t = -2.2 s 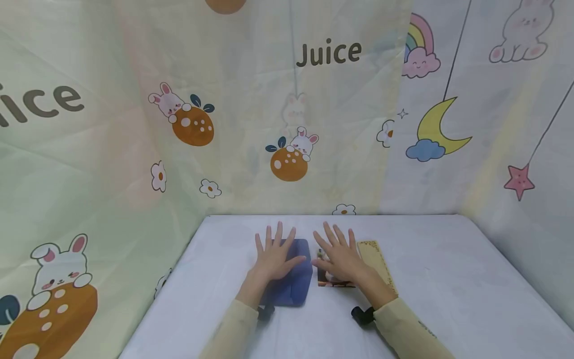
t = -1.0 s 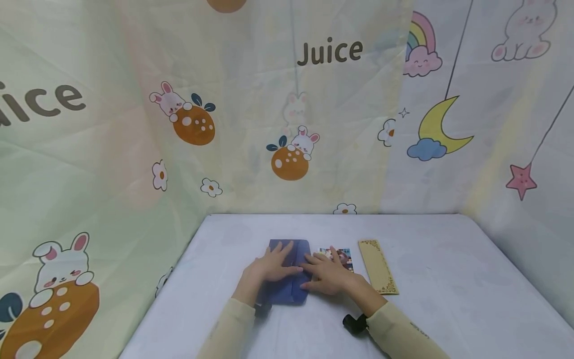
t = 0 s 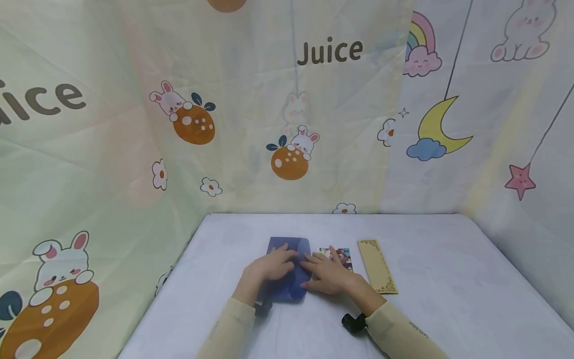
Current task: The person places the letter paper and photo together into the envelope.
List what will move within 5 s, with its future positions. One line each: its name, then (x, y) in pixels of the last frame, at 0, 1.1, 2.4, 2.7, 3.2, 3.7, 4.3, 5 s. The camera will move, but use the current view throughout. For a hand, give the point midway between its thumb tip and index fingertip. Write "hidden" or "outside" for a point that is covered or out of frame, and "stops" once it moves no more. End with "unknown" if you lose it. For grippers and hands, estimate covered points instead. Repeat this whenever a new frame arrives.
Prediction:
left hand: (297, 262) (297, 267) (290, 277) stops

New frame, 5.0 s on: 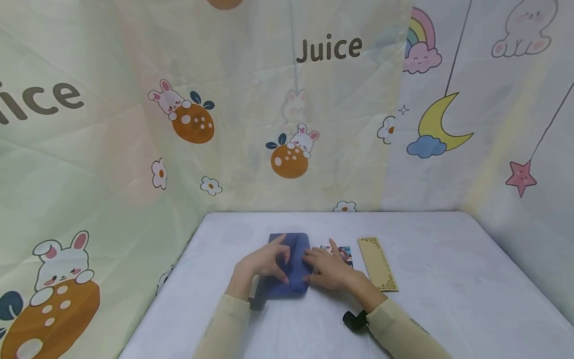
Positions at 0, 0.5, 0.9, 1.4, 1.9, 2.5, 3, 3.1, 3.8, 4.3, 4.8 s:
right hand: (304, 270) (306, 266) (306, 267) (312, 259) (328, 259) (332, 261) stops

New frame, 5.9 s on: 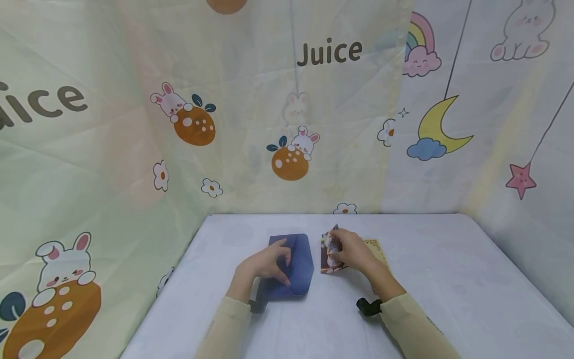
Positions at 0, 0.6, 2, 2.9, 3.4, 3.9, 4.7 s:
colorful animal photo: (335, 250) (330, 242) (317, 245) (315, 256) (310, 257) (305, 259) (300, 259)
right hand: (333, 246) (333, 236) (323, 241) (319, 249) (315, 253) (312, 255) (305, 255)

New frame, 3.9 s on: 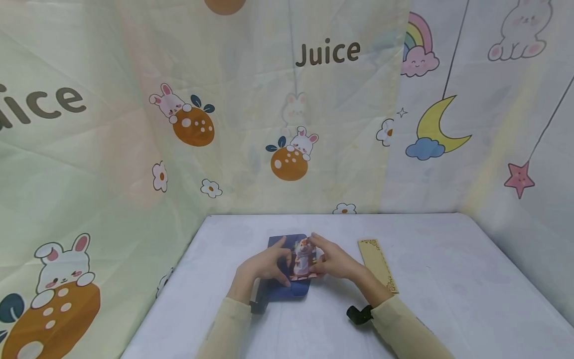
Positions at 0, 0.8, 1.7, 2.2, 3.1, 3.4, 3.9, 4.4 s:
colorful animal photo: (305, 259) (299, 260) (297, 262) (295, 265) (293, 266) stops
right hand: (311, 255) (305, 255) (302, 258) (302, 260) (299, 263) stops

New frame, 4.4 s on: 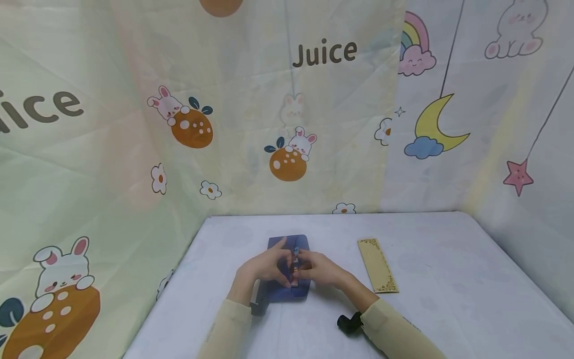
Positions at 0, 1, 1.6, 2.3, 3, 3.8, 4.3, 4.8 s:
right hand: (295, 266) (294, 269) (292, 271) (300, 262) (318, 242) (325, 238) (326, 238) (332, 236)

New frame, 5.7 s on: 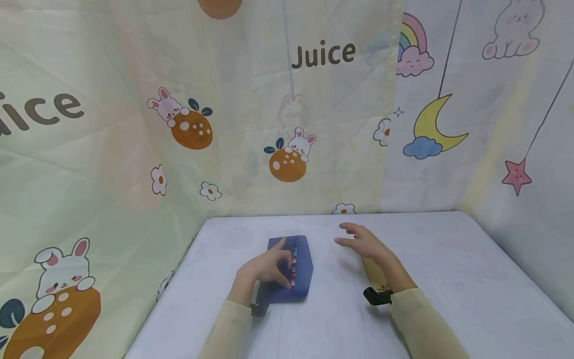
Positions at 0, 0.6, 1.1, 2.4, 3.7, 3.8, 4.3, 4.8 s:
right hand: (340, 233) (343, 233) (347, 232) (359, 233) (366, 242) (367, 242) (370, 242) (373, 247)

